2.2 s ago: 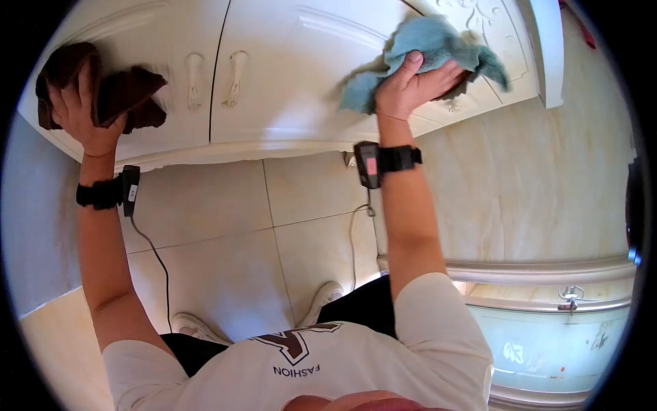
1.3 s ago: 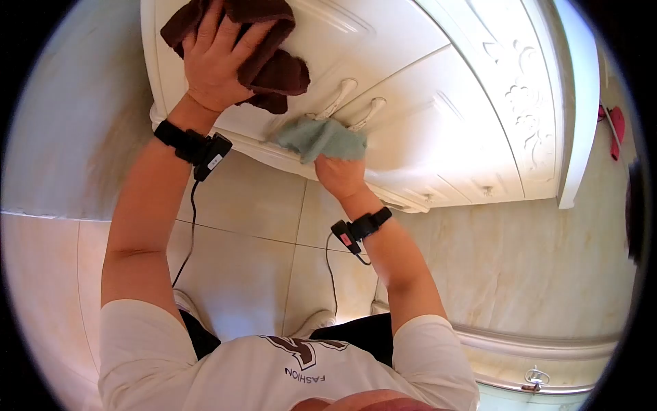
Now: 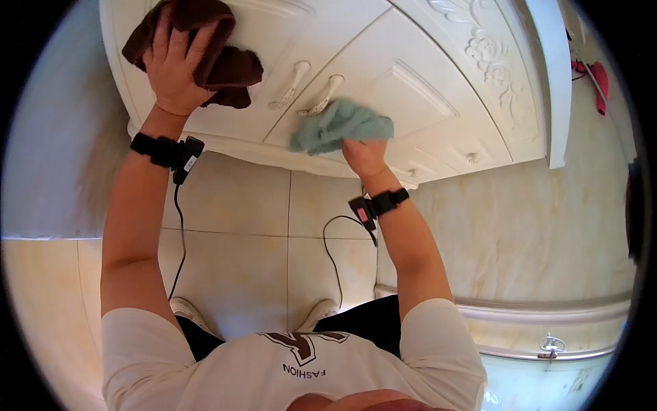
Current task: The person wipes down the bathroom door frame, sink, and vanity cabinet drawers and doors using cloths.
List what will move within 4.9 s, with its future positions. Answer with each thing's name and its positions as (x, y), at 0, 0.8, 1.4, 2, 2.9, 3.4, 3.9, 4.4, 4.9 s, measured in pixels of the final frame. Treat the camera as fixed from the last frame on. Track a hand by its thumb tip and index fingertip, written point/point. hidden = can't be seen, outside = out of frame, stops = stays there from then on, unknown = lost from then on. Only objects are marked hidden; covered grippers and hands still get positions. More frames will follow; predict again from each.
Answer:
dark brown cloth: (201, 51) (217, 72) (259, 88) (302, 41) (264, 120) (257, 120) (255, 120) (261, 123) (254, 125)
light teal cloth: (339, 125) (311, 127) (323, 123) (326, 130) (421, 71) (325, 99) (337, 96) (366, 59) (402, 82)
left hand: (235, 60)/(218, 16) (241, 88)/(242, 50) (287, 108)/(283, 81) (355, 53)/(348, 11) (281, 128)/(279, 117) (279, 132)/(280, 117) (279, 134)/(276, 110) (278, 131)/(277, 119) (277, 143)/(269, 118)
right hand: (347, 129)/(347, 114) (320, 112)/(328, 101) (322, 112)/(328, 98) (322, 113)/(333, 97) (436, 78)/(422, 60) (311, 118)/(316, 120) (311, 120)/(326, 121) (343, 68)/(360, 71) (381, 89)/(399, 78)

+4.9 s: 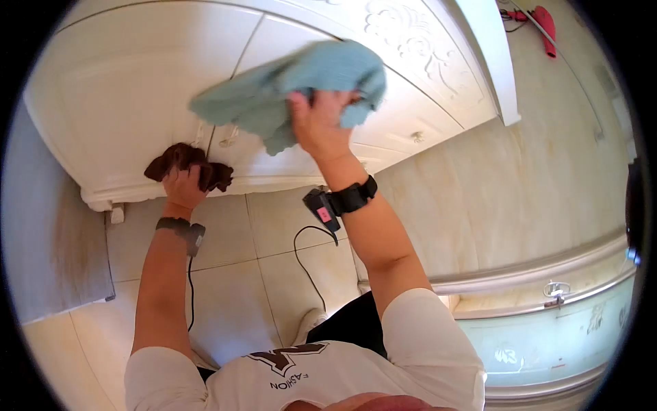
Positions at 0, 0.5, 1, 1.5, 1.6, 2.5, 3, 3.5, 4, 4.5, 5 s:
light teal cloth: (303, 87) (329, 92) (447, 123) (419, 149) (404, 153) (373, 147) (375, 174) (311, 170) (370, 143) (362, 110) (292, 161)
left hand: (214, 178)/(199, 156) (206, 175)/(193, 154) (202, 177)/(186, 157) (200, 180)/(182, 158) (203, 178)/(184, 155) (204, 177)/(187, 154) (197, 185)/(180, 156) (203, 182)/(184, 154) (207, 177)/(194, 155) (207, 174)/(198, 157) (207, 175)/(205, 161)
right hand: (282, 103)/(299, 85) (307, 96)/(335, 95) (417, 112)/(429, 102) (392, 154)/(399, 147) (368, 160)/(376, 152) (343, 152)/(352, 149) (353, 181)/(359, 178) (287, 178)/(290, 171) (349, 133)/(358, 121) (327, 106)/(348, 88) (287, 183)/(277, 163)

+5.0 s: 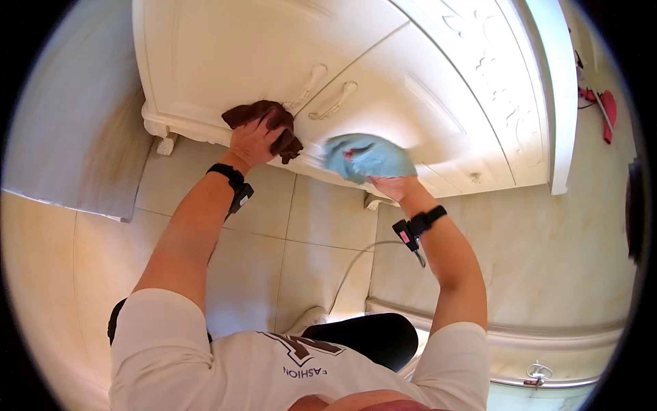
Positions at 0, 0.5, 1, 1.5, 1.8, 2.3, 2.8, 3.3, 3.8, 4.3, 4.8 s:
dark brown cloth: (267, 124) (267, 124) (267, 124) (227, 67) (255, 31) outside (181, 113) (184, 88) (206, 120) (211, 127) (233, 134)
light teal cloth: (368, 158) (359, 99) (380, 85) (505, 134) (502, 141) (492, 135) (479, 137) (473, 140) (261, 145) (376, 181) (366, 179)
left hand: (279, 141)/(282, 127) (278, 141)/(284, 130) (279, 140)/(286, 130) (246, 85)/(255, 58) (309, 52)/outside outside (192, 131)/(193, 104) (184, 82)/(163, 56) (216, 143)/(231, 128) (211, 139)/(224, 128) (231, 147)/(255, 139)
right hand: (356, 175)/(353, 154) (356, 116)/(354, 80) (372, 99)/(375, 79) (489, 134)/(502, 140) (489, 135)/(501, 125) (486, 132)/(505, 122) (481, 132)/(488, 129) (465, 130)/(470, 128) (239, 174)/(253, 159) (377, 180)/(375, 167) (380, 166)/(373, 156)

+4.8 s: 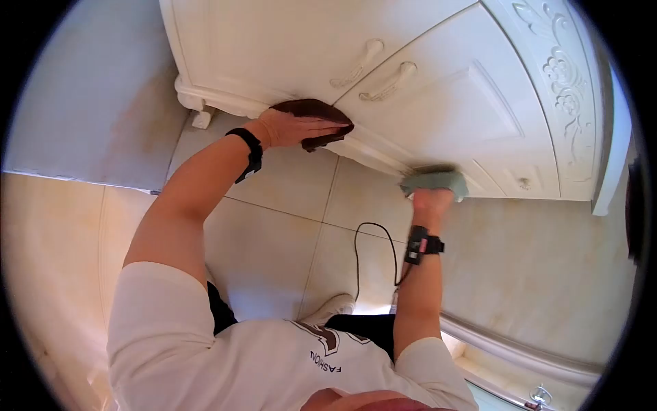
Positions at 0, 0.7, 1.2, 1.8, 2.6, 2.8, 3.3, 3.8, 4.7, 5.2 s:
light teal cloth: (435, 183) (431, 178) (440, 187) (469, 197) (478, 162) (462, 165) (469, 168) (488, 159) (495, 193) (475, 157)
left hand: (310, 132)/(337, 128) (307, 133)/(340, 131) (305, 127)/(334, 128) (309, 127)/(339, 129) (304, 128)/(337, 128) (300, 131)/(330, 129) (305, 127)/(339, 129) (306, 126)/(340, 129) (307, 128)/(337, 129) (309, 130)/(336, 112)
right hand: (451, 173)/(445, 162) (450, 172)/(446, 159) (427, 179)/(428, 177) (468, 200)/(471, 194) (455, 154)/(466, 142) (437, 163)/(445, 148) (445, 160)/(461, 148) (477, 147)/(485, 141) (508, 186)/(501, 173) (503, 156)/(495, 143)

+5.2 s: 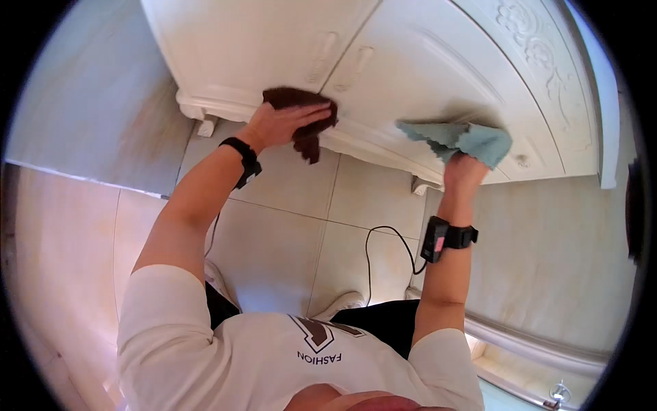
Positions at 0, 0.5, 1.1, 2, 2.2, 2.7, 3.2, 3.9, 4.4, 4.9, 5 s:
dark brown cloth: (303, 115) (269, 81) (274, 26) (247, 22) (209, 6) (189, 25) (181, 6) (161, 16) (192, 69) (180, 6) (184, 21)
light teal cloth: (462, 140) (465, 143) (427, 188) (428, 193) (430, 194) (430, 193) (421, 188) (425, 188) (427, 187) (420, 184) (417, 181)
left hand: (300, 131)/(323, 112) (268, 92)/(280, 77) (301, 39)/(293, 10) outside outside (202, 11)/outside outside outside (185, 56)/(156, 44) outside (187, 2)/outside
right hand: (490, 135)/(482, 122) (496, 135)/(488, 121) (462, 186)/(451, 167) (462, 195)/(452, 176) (462, 192)/(452, 176) (462, 194)/(451, 177) (455, 185)/(441, 170) (459, 190)/(444, 172) (462, 189)/(446, 171) (455, 182)/(438, 165) (456, 182)/(438, 164)

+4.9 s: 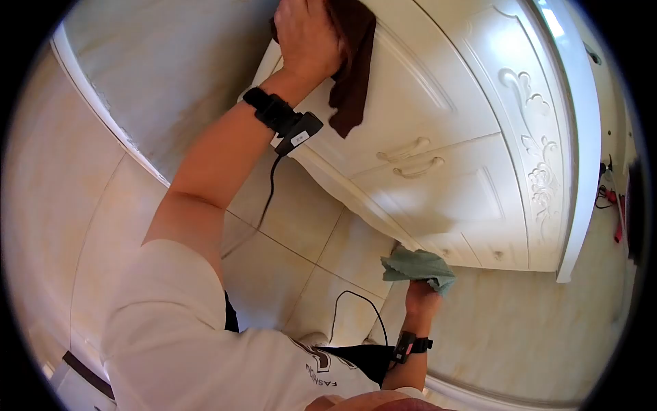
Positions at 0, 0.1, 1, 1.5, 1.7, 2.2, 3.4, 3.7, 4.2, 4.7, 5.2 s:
dark brown cloth: (341, 46) (328, 59) (356, 138) (323, 71) (365, 83) (352, 88) (387, 113) (338, 137) (395, 109) (319, 121) (344, 111)
light teal cloth: (420, 268) (419, 266) (422, 270) (428, 273) (429, 274) (432, 275) (430, 270) (431, 269) (427, 271) (431, 272) (430, 276)
left hand: (345, 14)/outside (335, 39)/outside (359, 145)/(386, 140) (325, 19)/outside (354, 39)/(364, 5) (373, 73)/(378, 29) (398, 126)/(427, 116) (348, 146)/(370, 147) (406, 119)/(440, 114) (331, 110)/(311, 86) (365, 110)/(355, 82)
right hand: (448, 274)/(438, 258) (449, 275)/(439, 258) (451, 278)/(442, 262) (455, 284)/(448, 268) (455, 282)/(447, 266) (458, 286)/(452, 269) (455, 279)/(448, 263) (456, 278)/(449, 262) (455, 278)/(447, 261) (459, 282)/(451, 264) (456, 286)/(449, 269)

